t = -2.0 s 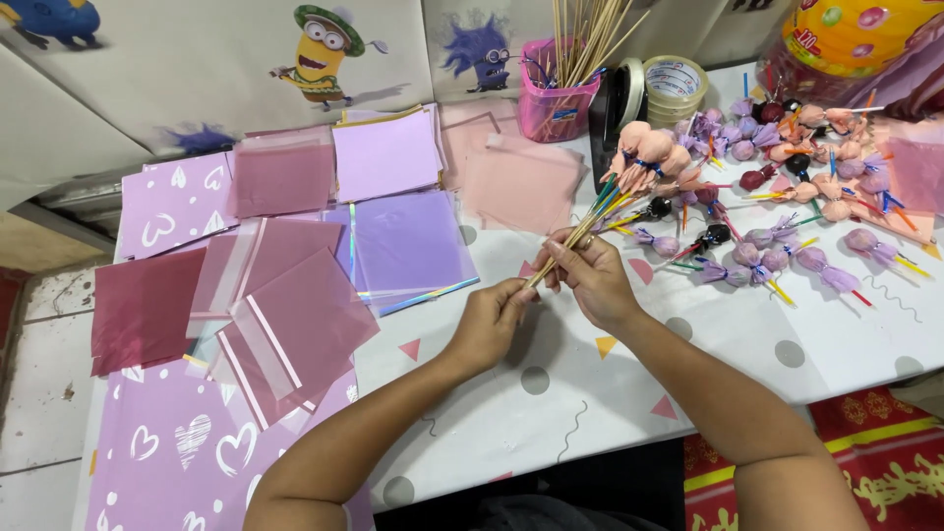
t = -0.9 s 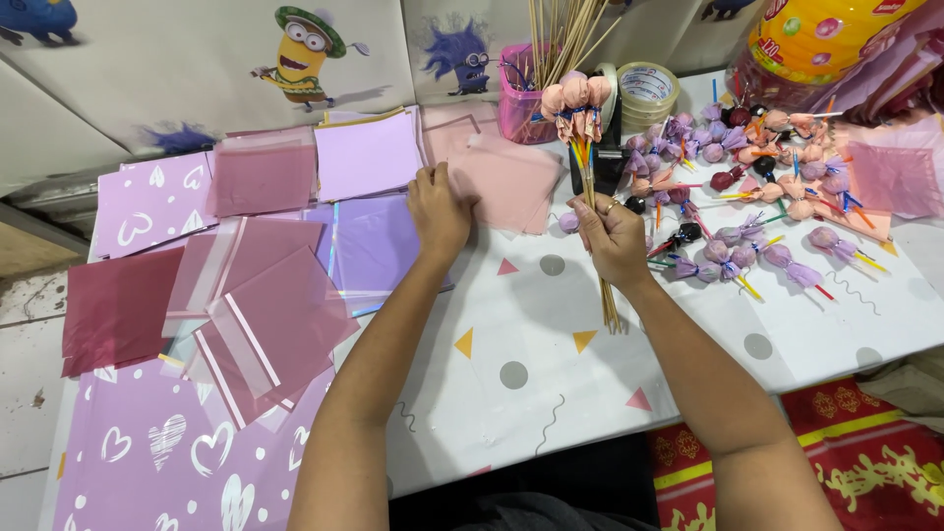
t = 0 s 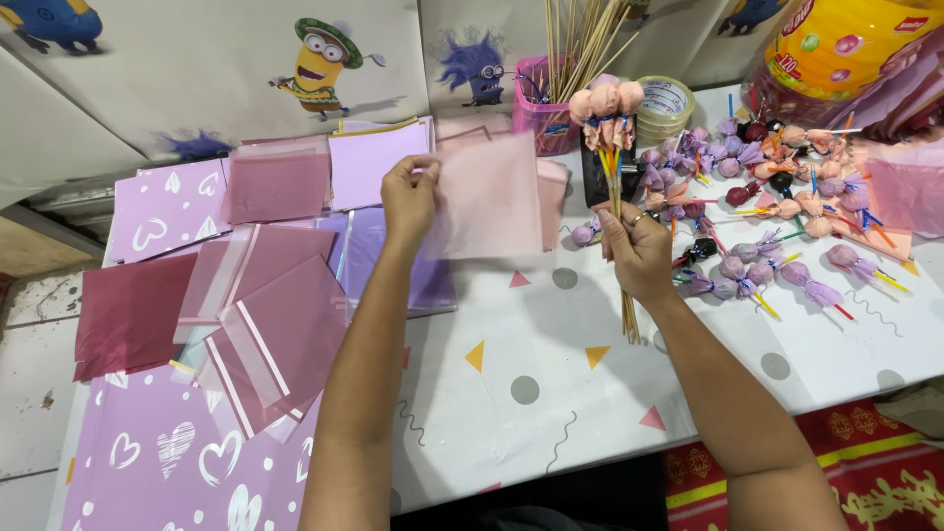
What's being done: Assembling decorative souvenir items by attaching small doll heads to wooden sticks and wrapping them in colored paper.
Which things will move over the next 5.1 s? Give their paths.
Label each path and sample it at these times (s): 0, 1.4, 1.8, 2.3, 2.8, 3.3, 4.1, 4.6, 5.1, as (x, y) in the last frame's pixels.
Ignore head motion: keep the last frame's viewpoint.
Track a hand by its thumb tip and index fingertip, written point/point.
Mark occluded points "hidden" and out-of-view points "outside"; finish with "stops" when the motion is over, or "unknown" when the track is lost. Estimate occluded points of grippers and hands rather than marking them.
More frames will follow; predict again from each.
bunch of wrapped doll heads on wooden sticks: (614, 183) (482, 346) stops
translucent pink wrapping sheet: (484, 196) (487, 336) stops
stack of pink wrapping sheets: (543, 204) (543, 204) (543, 204) (502, 201) (495, 200) (495, 199) (501, 178) (452, 194) (452, 191)
translucent pink wrapping sheet: hidden hidden hidden hidden hidden hidden hidden (523, 159) (567, 122)
left hand: (432, 169)/(437, 164) (356, 204)/(349, 188) (390, 216)/(397, 198) (444, 229)/(449, 202) (450, 223)/(444, 202) (430, 199)/(435, 186) (440, 190)/(412, 158) (421, 180)/(433, 178) (419, 176)/(427, 177)
right hand: (606, 213)/(594, 211) (544, 239)/(541, 211) (516, 209)/(550, 168) (518, 215)/(564, 149) (514, 216)/(553, 145) (511, 216)/(544, 148) (540, 186)/(550, 169) (546, 160)/(546, 150) (590, 141)/(599, 126)

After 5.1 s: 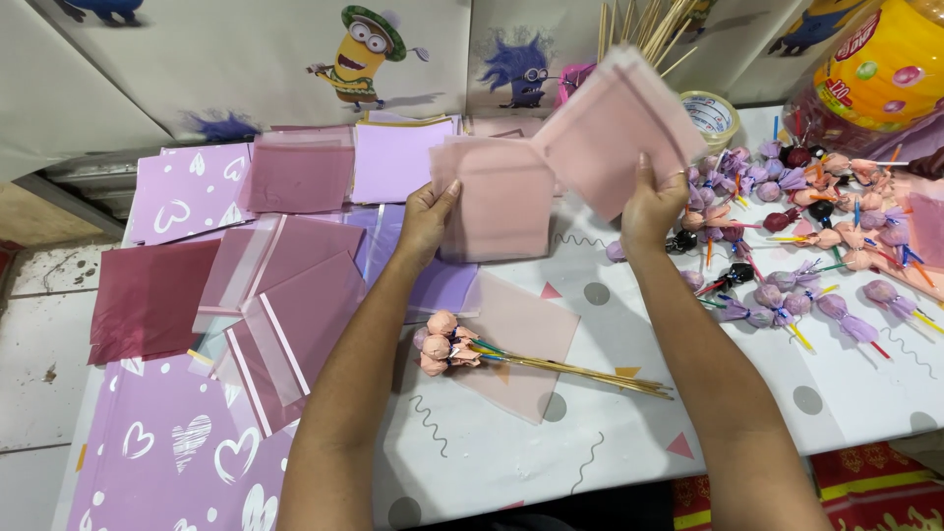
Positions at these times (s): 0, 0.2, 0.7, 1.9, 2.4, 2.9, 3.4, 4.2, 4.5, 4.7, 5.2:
bunch of wrapped doll heads on wooden sticks: (510, 358) (510, 358) (510, 358) (510, 358) (510, 358) (510, 358) (509, 356) (625, 221) (575, 248) (561, 275) (549, 274)
stack of pink wrapping sheets: (496, 199) (486, 199) (528, 198) (531, 225) (539, 248) stops
translucent pink wrapping sheet: (619, 136) (615, 138) (521, 212) (599, 138) (548, 205) (524, 235) (526, 239) (535, 242) (534, 248) (533, 255) (525, 270)
left hand: (460, 180)/(466, 181) (465, 177)/(472, 177) (482, 193)/(479, 200) (480, 200)/(462, 170) (455, 174)/(449, 156) (448, 261)/(449, 242) (471, 248)/(468, 231) (504, 232)/(498, 215) (493, 228)/(500, 216) (488, 251)/(494, 226) (473, 257)/(475, 242)
right hand: (641, 157)/(652, 142) (645, 168)/(647, 154) (554, 198)/(560, 176) (651, 148)/(660, 143) (586, 197)/(585, 184) (574, 218)/(577, 184) (544, 382)/(551, 368) (655, 249)/(645, 239) (611, 273)/(621, 234) (595, 292)/(602, 243) (579, 291)/(573, 279)

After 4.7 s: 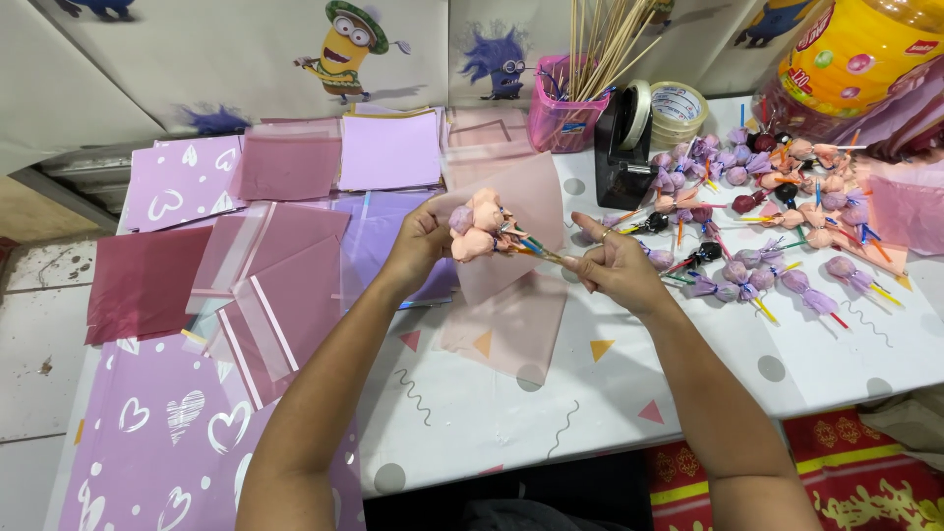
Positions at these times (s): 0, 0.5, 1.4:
bunch of wrapped doll heads on wooden sticks: (540, 251) (529, 250) (519, 278)
translucent pink wrapping sheet: (509, 226) (504, 244) (485, 284)
left hand: (467, 222)/(472, 199) (455, 232)/(457, 218) (434, 274)/(448, 259)
right hand: (568, 260)/(574, 216) (554, 261)/(548, 250) (552, 283)/(538, 277)

